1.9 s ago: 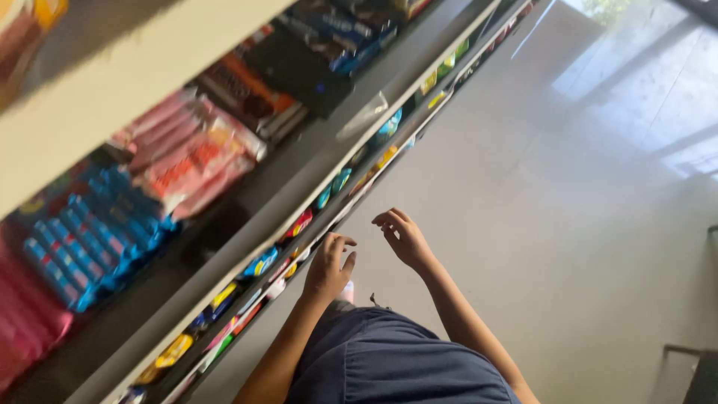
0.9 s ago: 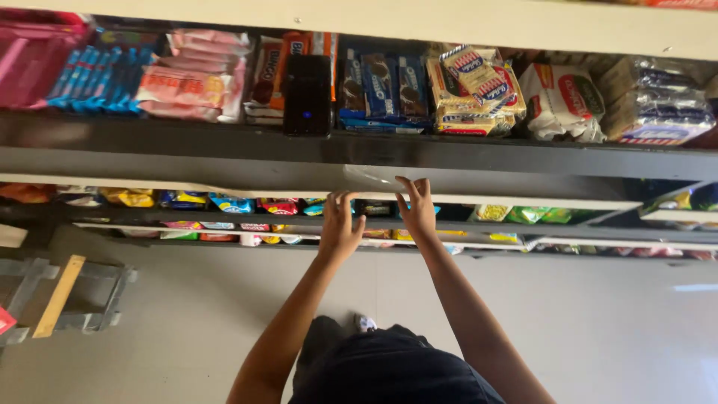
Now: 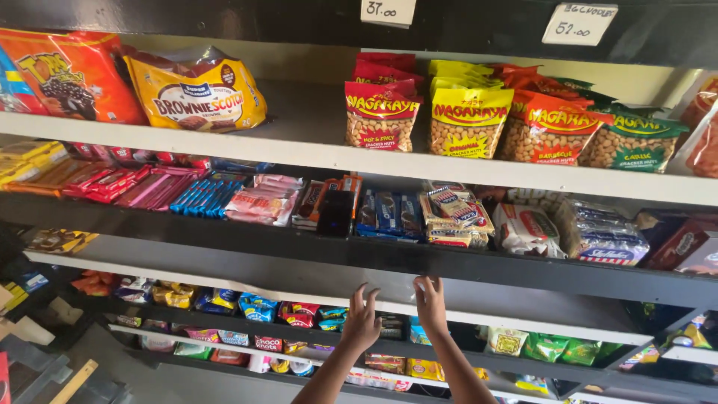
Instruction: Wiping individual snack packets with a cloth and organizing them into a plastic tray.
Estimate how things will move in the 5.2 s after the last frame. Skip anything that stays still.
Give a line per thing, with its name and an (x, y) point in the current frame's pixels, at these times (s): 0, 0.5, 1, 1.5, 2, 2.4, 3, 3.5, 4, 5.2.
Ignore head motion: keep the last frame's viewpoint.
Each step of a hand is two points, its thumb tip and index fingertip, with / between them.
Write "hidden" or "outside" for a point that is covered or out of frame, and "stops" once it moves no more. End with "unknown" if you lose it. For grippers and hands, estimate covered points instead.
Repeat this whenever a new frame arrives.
clear plastic tray: (393, 287) (385, 311) (283, 369) outside outside outside outside outside outside outside
left hand: (378, 319)/(377, 289) (346, 345)/(348, 336) outside/(255, 394) outside outside outside outside outside outside outside
right hand: (414, 287)/(415, 283) (418, 355)/(419, 349) (328, 398)/(326, 384) outside outside outside outside outside outside outside

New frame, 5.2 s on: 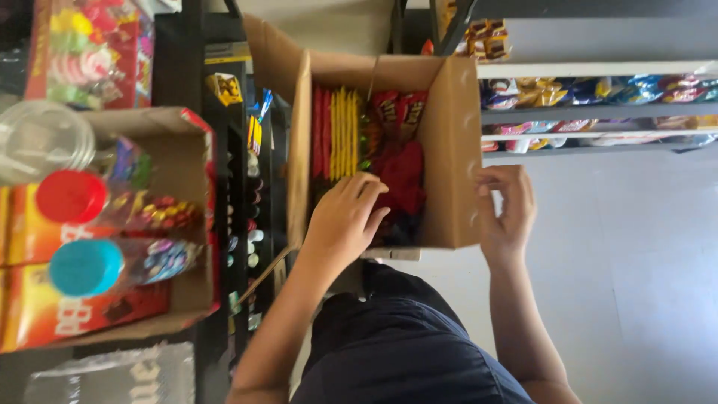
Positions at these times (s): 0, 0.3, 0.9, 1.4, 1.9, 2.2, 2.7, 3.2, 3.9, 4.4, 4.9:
red cloth: (401, 180) (401, 180) (413, 158) (377, 183) (272, 318) outside outside outside outside outside outside
left hand: (384, 207)/(382, 189) (390, 200)/(386, 188) (416, 167)/(402, 157) (336, 195)/(330, 173) (192, 396)/(189, 381) outside outside unknown
right hand: (486, 185)/(485, 173) (440, 160)/(438, 141) (430, 157)/(433, 107) (417, 161)/(410, 155) (281, 372)/(257, 359) outside outside outside outside outside outside

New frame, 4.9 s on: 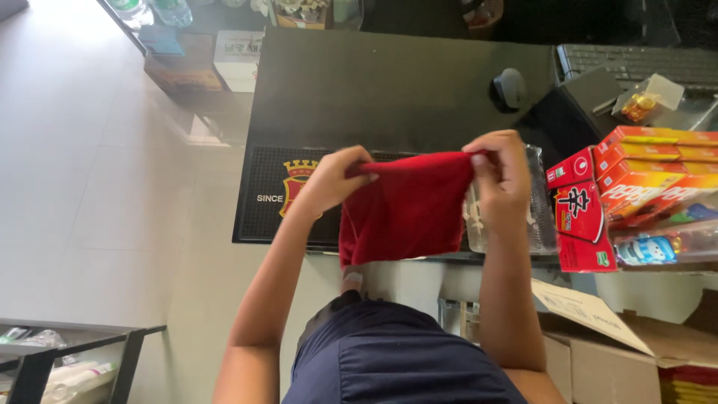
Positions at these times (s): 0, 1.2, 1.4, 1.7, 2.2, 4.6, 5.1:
red cloth: (404, 208) (389, 186) (392, 203) (402, 207) (390, 192) (406, 210) (384, 212)
left hand: (373, 175)/(366, 158) (340, 181)/(326, 172) (349, 232)/(338, 216) (392, 181)/(386, 164) (391, 174)/(388, 155) (401, 191)/(395, 174) (379, 201)/(376, 187)
right hand: (470, 155)/(468, 152) (476, 144)/(474, 140) (485, 183)/(474, 181) (436, 199)/(427, 197) (393, 226)/(414, 187) (633, 360)/(534, 329) (385, 225)/(395, 183)

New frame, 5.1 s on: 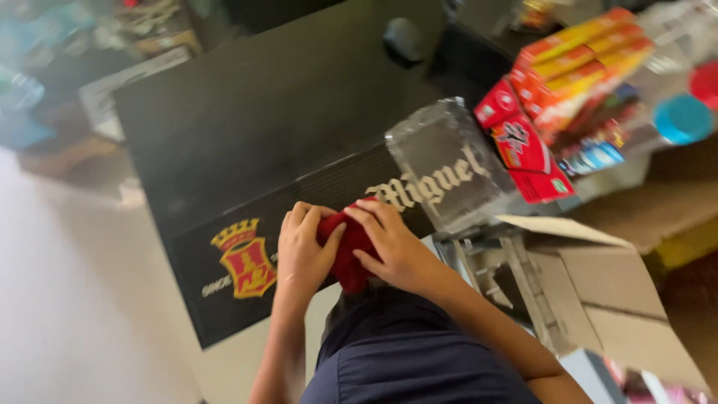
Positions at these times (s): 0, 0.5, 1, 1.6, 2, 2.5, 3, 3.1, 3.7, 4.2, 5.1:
red cloth: (350, 241) (537, 199) outside outside outside outside outside outside outside outside (436, 211)
bunch of blue snack packets: hidden hidden hidden hidden hidden hidden hidden hidden outside outside (359, 187)
left hand: (341, 228)/(333, 214) (530, 239)/(525, 219) outside (684, 294)/(704, 294) (653, 298)/(686, 283) (647, 303)/(667, 297) (655, 297)/(662, 292) (654, 297)/(655, 294) (683, 307)/(689, 300) outside (361, 218)/(356, 184)
right hand: (356, 256)/(350, 210) (530, 266)/(602, 248) outside outside outside outside outside outside outside outside (429, 231)/(454, 184)

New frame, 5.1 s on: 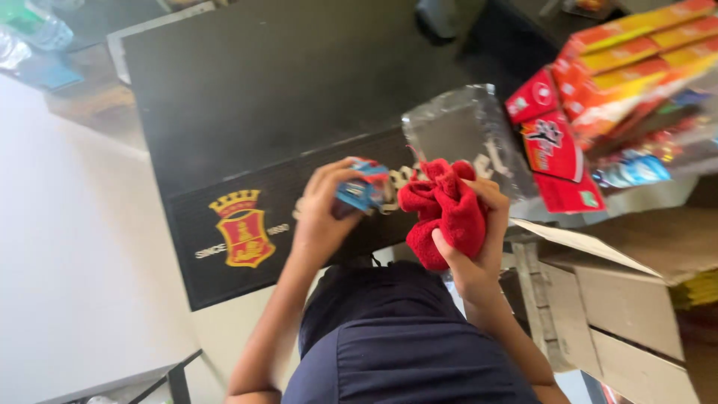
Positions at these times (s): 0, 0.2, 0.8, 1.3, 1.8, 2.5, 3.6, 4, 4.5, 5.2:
clear plastic tray: (469, 144) (469, 144) (469, 144) (469, 144) (469, 144) (469, 144) (469, 144) (434, 112) (485, 108) (485, 108)
red cloth: (445, 213) (425, 203) (426, 178) (490, 171) (474, 140) (483, 164) (520, 169) (513, 187) (553, 175) (580, 151)
bunch of blue snack packets: (361, 186) (356, 182) (351, 155) stops
small blue snack packet: hidden hidden (397, 170) (471, 179) (474, 172) (478, 163) (481, 141) (486, 148) (486, 166) (488, 165)
left hand: (361, 212)/(357, 175) (364, 214)/(342, 155) (373, 181)/(370, 162) (467, 206)/(455, 162) (444, 183)/(442, 158) (455, 187)/(462, 159) (456, 163)/(457, 147) (454, 169)/(461, 151) (465, 185)/(473, 158) (470, 194)/(469, 158)
right hand: (436, 234)/(468, 184) (421, 219)/(445, 175) (427, 216)/(449, 145) (462, 190)/(477, 148) (466, 164)/(479, 115) (458, 208)/(475, 140) (502, 177)/(516, 135) (509, 182)/(512, 152) (556, 178)/(583, 146) (569, 161)/(626, 120)

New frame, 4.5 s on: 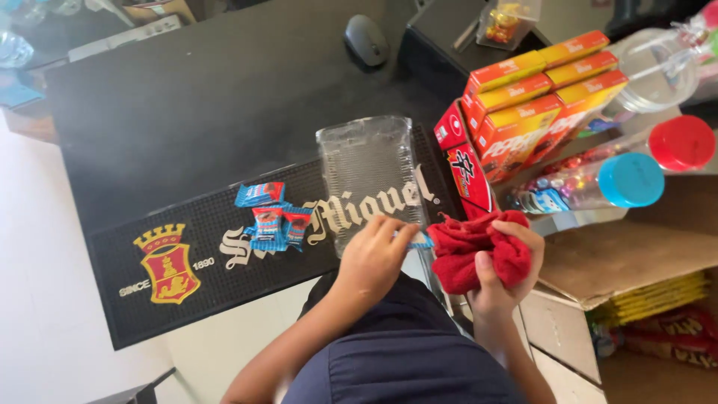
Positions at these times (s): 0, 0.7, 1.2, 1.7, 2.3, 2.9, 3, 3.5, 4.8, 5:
red cloth: (479, 252) (485, 243) (359, 234) (350, 265) (391, 252) (393, 258) (398, 257) (443, 232) (474, 272) (417, 276)
small blue snack packet: (417, 240) (412, 243) (454, 259) stops
small blue snack packet: hidden hidden (298, 237) (327, 267) (318, 229) (367, 262) (372, 263) (355, 233) (358, 222) (364, 230)
left hand: (409, 250)/(415, 226) (409, 262)/(404, 230) (311, 235)/(285, 217) (334, 282)/(312, 256) (317, 239)/(316, 223) (379, 279)/(363, 250) (380, 282)/(365, 253) (349, 256)/(342, 235) (353, 241)/(345, 210) (358, 246)/(359, 217)
right hand: (481, 256)/(506, 228) (475, 251)/(521, 220) (357, 237)/(363, 204) (340, 284)/(330, 230) (376, 256)/(384, 225) (374, 243)/(375, 227) (381, 236)/(380, 224) (426, 241)/(445, 180) (443, 276)/(441, 241) (425, 291)/(397, 255)

